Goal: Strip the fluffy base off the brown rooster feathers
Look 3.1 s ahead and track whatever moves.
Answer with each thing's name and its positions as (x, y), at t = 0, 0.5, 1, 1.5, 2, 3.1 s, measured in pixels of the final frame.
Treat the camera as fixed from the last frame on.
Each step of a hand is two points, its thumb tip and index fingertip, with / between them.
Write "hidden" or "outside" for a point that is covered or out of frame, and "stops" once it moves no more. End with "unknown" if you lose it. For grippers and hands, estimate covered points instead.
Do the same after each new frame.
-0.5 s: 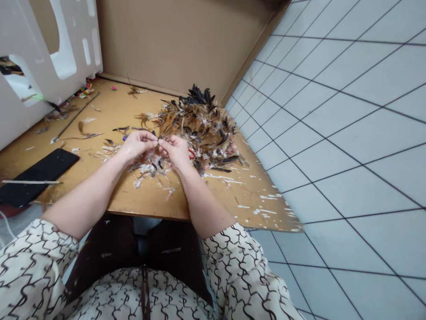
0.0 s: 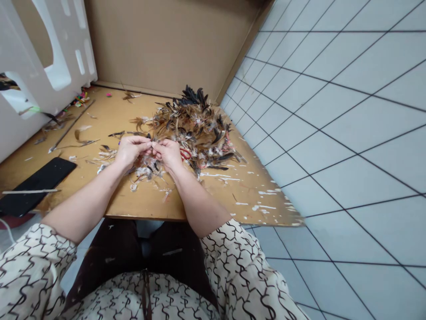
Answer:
small bunch of brown rooster feathers: (158, 132) (152, 130) (151, 132) (151, 133) (153, 136) (150, 139)
left hand: (157, 143)/(151, 141) (151, 137)/(145, 138) (147, 141)/(147, 141) (150, 143)/(149, 142) (155, 143)/(150, 145) (150, 145)/(147, 147)
right hand: (148, 140)/(155, 147) (142, 141)/(149, 144) (146, 141)/(149, 149) (148, 139)/(151, 148) (151, 132)/(153, 142) (145, 141)/(151, 147)

